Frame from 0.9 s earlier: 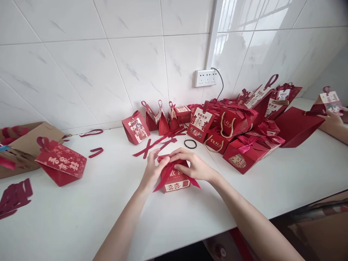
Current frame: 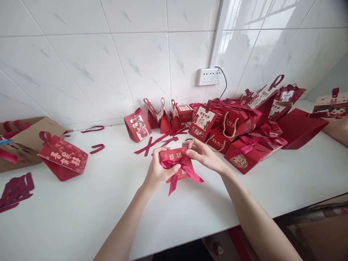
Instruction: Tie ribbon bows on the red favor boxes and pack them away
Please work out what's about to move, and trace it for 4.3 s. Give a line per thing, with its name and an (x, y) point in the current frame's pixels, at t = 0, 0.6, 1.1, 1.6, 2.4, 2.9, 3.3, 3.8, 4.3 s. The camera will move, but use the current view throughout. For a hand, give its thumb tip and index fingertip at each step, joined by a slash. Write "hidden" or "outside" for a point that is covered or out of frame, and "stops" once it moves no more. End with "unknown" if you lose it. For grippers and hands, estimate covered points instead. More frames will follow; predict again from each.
red favor box with ribbon bow: (176, 165) (186, 170) (202, 180) (207, 186) (207, 186) (206, 184) (205, 183) stops
left hand: (179, 165)/(167, 152) (188, 170)/(179, 151) (202, 171)/(205, 171) (210, 174)/(210, 177) (208, 175)/(208, 178) (196, 163)/(188, 175) (194, 167)/(186, 175) (191, 167)/(185, 176) (189, 171)/(185, 179)
right hand: (185, 152)/(190, 152) (198, 161)/(201, 166) (216, 167)/(217, 172) (218, 161)/(224, 176) (222, 168)/(225, 180) (220, 169)/(223, 179) (224, 171)/(225, 179) (228, 171)/(225, 181) (226, 170)/(222, 180)

